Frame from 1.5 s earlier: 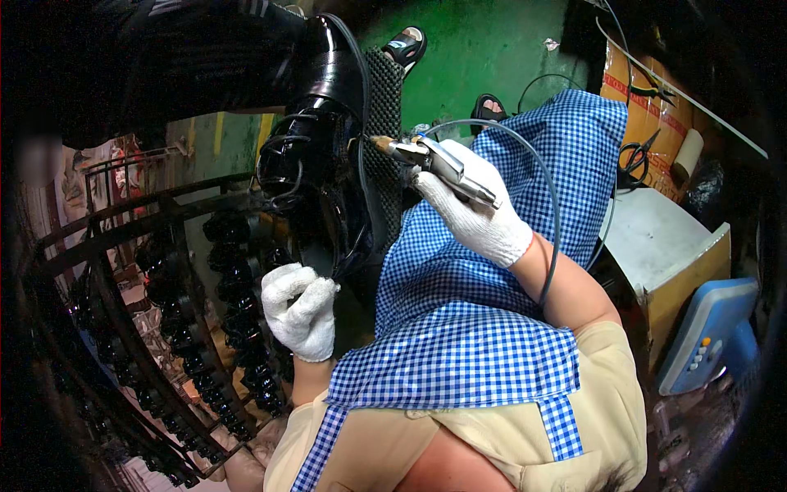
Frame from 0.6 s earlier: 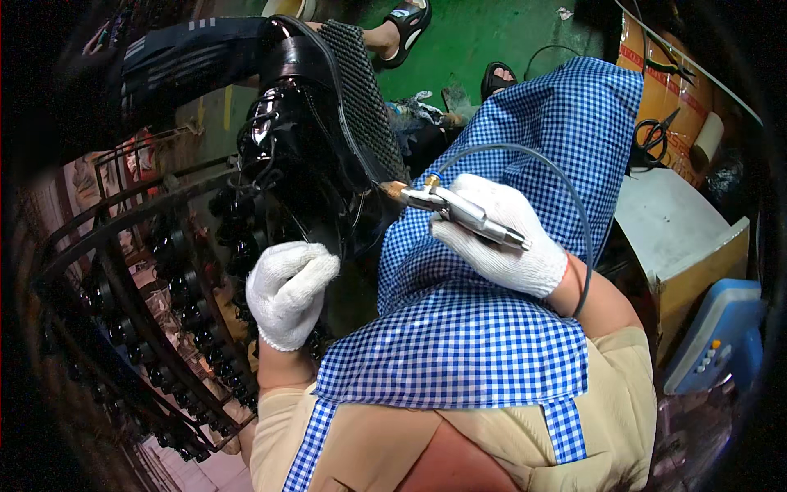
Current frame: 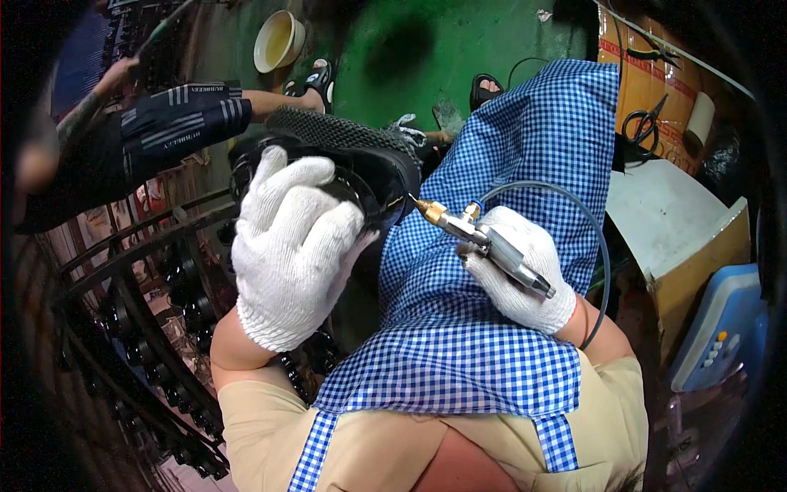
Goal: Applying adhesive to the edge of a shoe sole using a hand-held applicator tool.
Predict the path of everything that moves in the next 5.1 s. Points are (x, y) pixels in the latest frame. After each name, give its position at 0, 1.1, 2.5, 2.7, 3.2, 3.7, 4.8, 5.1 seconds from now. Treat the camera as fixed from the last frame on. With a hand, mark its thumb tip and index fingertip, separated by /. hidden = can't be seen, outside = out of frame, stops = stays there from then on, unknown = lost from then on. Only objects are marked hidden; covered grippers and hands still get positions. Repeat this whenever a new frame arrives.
metal adhesive applicator gun with hose: (489, 244) (443, 213) (462, 120) (414, 130) (396, 231) (436, 140) (490, 89) (498, 95)
glossy black lace-up shoe: (338, 184) (276, 185) (334, 122) (298, 151) (296, 162) (194, 210) (288, 301) (254, 272)
sole-shaped swivel stand with textured pad: (338, 129) (367, 104) (396, 120) (362, 150) (363, 131) (349, 140) stops
left hand: (356, 236)/(352, 217) (310, 267)/(298, 248) (363, 80)/(320, 50) (322, 63)/(279, 51) (299, 60)/(265, 60) (334, 268)/(312, 243) (341, 296)/(344, 300) (303, 257)/(309, 262)
right hand: (455, 264)/(470, 253) (419, 229)/(426, 218) (432, 132)/(436, 117) (385, 146)/(391, 129) (377, 242)/(385, 229) (417, 158)/(420, 133) (462, 96)/(474, 53) (470, 107)/(482, 62)

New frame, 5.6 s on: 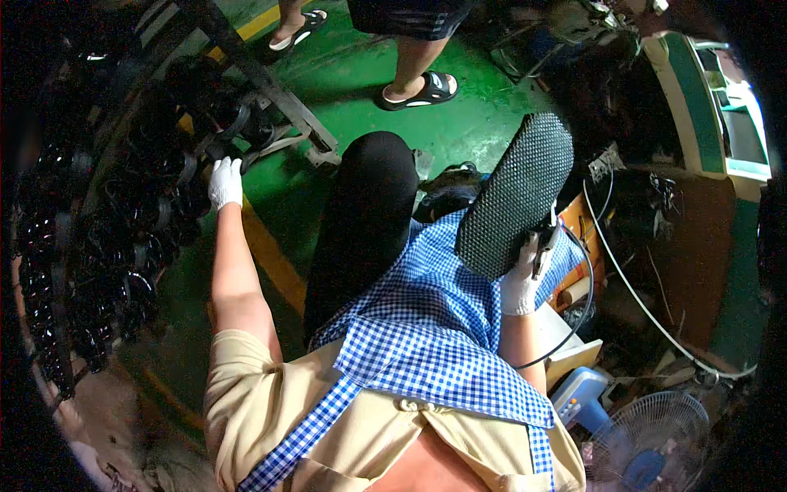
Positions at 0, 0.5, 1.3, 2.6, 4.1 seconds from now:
metal adhesive applicator gun with hose: (545, 244) (543, 241) (529, 231) (475, 218) (506, 260)
glossy black lace-up shoe: (221, 138) (242, 154) (242, 154) hidden hidden
glossy black lace-up shoe: hidden (189, 191) (225, 231) (475, 153) (461, 164)
left hand: (238, 160)/(228, 157) (207, 225)/(191, 204) (231, 245)/(227, 245) (443, 265)/(444, 253) (402, 274)/(440, 264)
right hand: (527, 233)/(549, 215) (528, 231)/(546, 212) (513, 220)/(538, 204) (464, 220)/(471, 221) (490, 260)/(492, 256)

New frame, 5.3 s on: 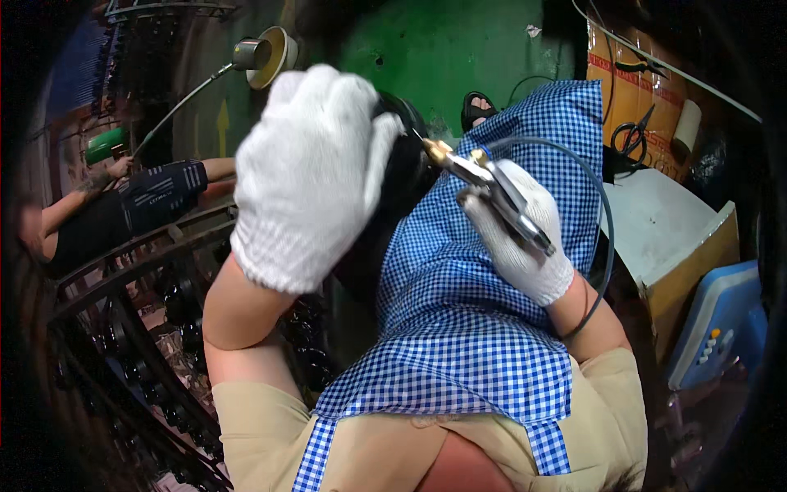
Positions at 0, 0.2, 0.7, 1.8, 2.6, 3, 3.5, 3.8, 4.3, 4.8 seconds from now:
metal adhesive applicator gun with hose: (494, 192) (426, 142) (463, 214) (496, 150) (420, 182) (471, 160) (456, 139) (457, 120) (483, 108) (489, 126)
glossy black lace-up shoe: (387, 166) (319, 181) (323, 188) (370, 156) (322, 173) (324, 166) (339, 195) (330, 306) (280, 275) (287, 268)
sole-shaped swivel stand with textured pad: (364, 153) (366, 152) (349, 137) hidden (369, 147) (354, 155) stops
left hand: (382, 123)/(356, 106) (315, 65)/(283, 72) (331, 282)/(331, 257) (373, 142)/(338, 103) (316, 81)/(271, 85) (279, 101)/(252, 95) (350, 311)/(334, 301) (346, 356)/(335, 352) (302, 278)/(300, 278) (313, 310)/(300, 309)
right hand: (460, 206)/(468, 196) (397, 165)/(406, 153) (438, 240)/(447, 226) (457, 163)/(466, 151) (396, 200)/(397, 180) (434, 180)/(442, 167) (432, 151)/(432, 135) (432, 131)/(441, 99) (458, 126)/(470, 78) (462, 134)/(475, 89)

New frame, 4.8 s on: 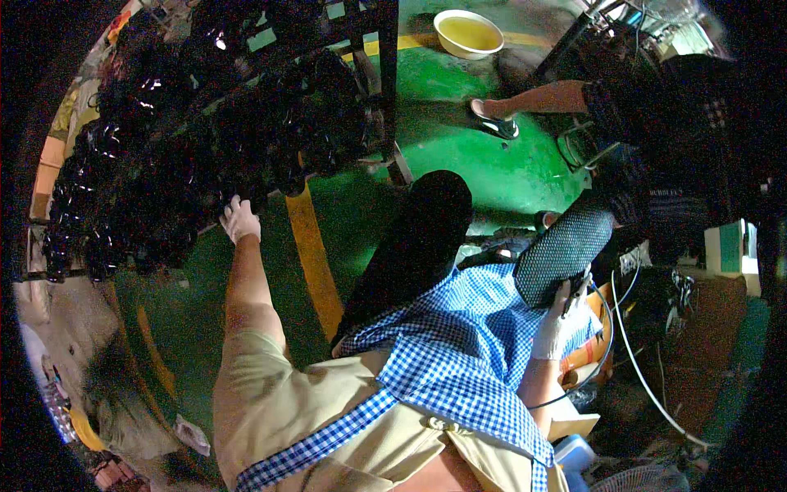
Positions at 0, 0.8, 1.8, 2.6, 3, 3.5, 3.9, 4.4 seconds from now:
metal adhesive applicator gun with hose: (575, 293) (551, 281) (537, 312) (538, 290) (527, 308) (521, 350) (543, 357) (586, 298)
glossy black lace-up shoe: (234, 182) (362, 232) (530, 216) (515, 202) (516, 209) (544, 241) (580, 265) (579, 251)
sole-shaped swivel stand with textured pad: (563, 256) (563, 256) (563, 256) (563, 256) (561, 243) (572, 260) (577, 252) (545, 248)
left hand: (255, 217)/(246, 203) (340, 281)/(332, 251) (455, 287)/(484, 298) (431, 288)/(466, 294) (436, 289)/(470, 297) (493, 304)/(518, 305) (548, 300)/(575, 299) (616, 228)/(620, 210)
right hand: (567, 283)/(586, 272) (538, 274)/(553, 262) (525, 310)/(527, 308) (528, 283)/(534, 284) (515, 305)/(520, 304) (510, 351)/(509, 347) (529, 354)/(534, 354) (577, 289)/(582, 285)

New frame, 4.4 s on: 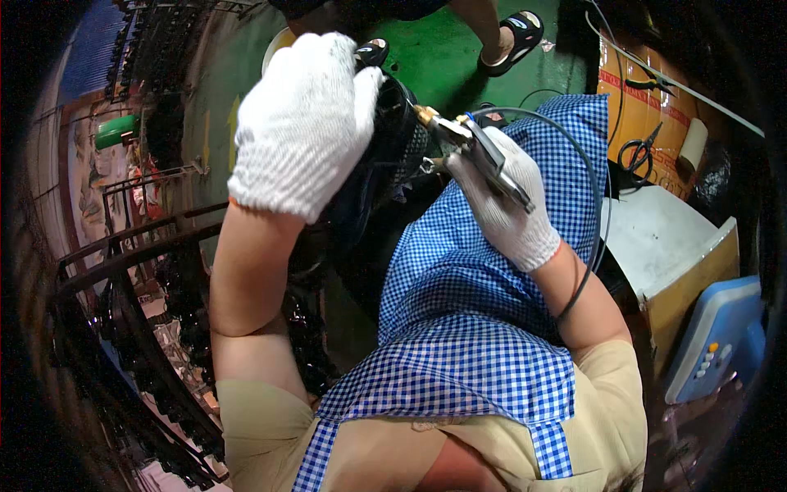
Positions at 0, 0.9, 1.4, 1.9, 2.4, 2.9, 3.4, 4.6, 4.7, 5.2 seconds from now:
metal adhesive applicator gun with hose: (480, 154) (457, 233) (487, 281) (518, 270) (502, 164) (467, 123) (421, 178) (452, 134) (464, 120) (507, 82)
glossy black lace-up shoe: (363, 160) (336, 179) (341, 187) (355, 183) (383, 148) (348, 157) (320, 175) (288, 301) (302, 314) (298, 300)
sole-shaped swivel stand with textured pad: (412, 148) (389, 126) (356, 120) (332, 128) (376, 141) (410, 152) (378, 151) (330, 185) stops
left hand: (367, 71)/(341, 59) (321, 287)/(313, 264) (367, 276)/(387, 255) (410, 239)/(419, 179) (420, 131)/(377, 90) (396, 87)/(345, 68) (341, 69)/(293, 70) (340, 361)/(318, 356) (339, 360)/(324, 359) (324, 299)/(323, 302)
right hand: (447, 165)/(452, 150) (432, 250)/(439, 238) (471, 299)/(478, 290) (494, 283)/(505, 269) (472, 173)/(479, 162) (432, 131)/(439, 117) (393, 190)/(399, 175) (429, 141)/(433, 102) (438, 129)/(446, 90) (490, 95)/(496, 53)

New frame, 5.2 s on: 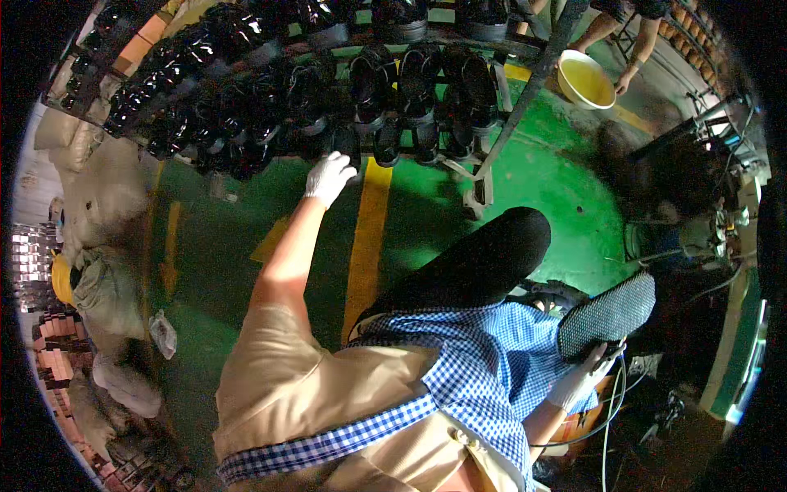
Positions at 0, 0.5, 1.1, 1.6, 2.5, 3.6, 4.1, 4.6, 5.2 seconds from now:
metal adhesive applicator gun with hose: (609, 354) (603, 365) (582, 356) (589, 362) (602, 363) (571, 357) (549, 328) (577, 360) (571, 357)
glossy black lace-up shoe: hidden hidden hidden hidden (349, 126) (615, 277) (604, 288) (595, 277) (592, 275)
wheeled metal shoe rack: (301, 68) (301, 68) outside (325, 1) (618, 160) stops
left hand: (353, 171)/(345, 167) (433, 174)/(425, 141) (535, 33)/(524, 46) (565, 52)/(557, 62) (353, 145)/(350, 118) (536, 337)/(562, 320) (504, 323)/(538, 345) (489, 316)/(521, 344) (486, 313)/(520, 340)
right hand: (604, 349)/(621, 343) (601, 355)/(618, 351) (575, 342)/(600, 337) (583, 353)/(600, 355) (597, 351)/(613, 353) (559, 350)/(579, 345) (544, 321)/(544, 321) (573, 352)/(572, 346) (566, 346)/(563, 349)

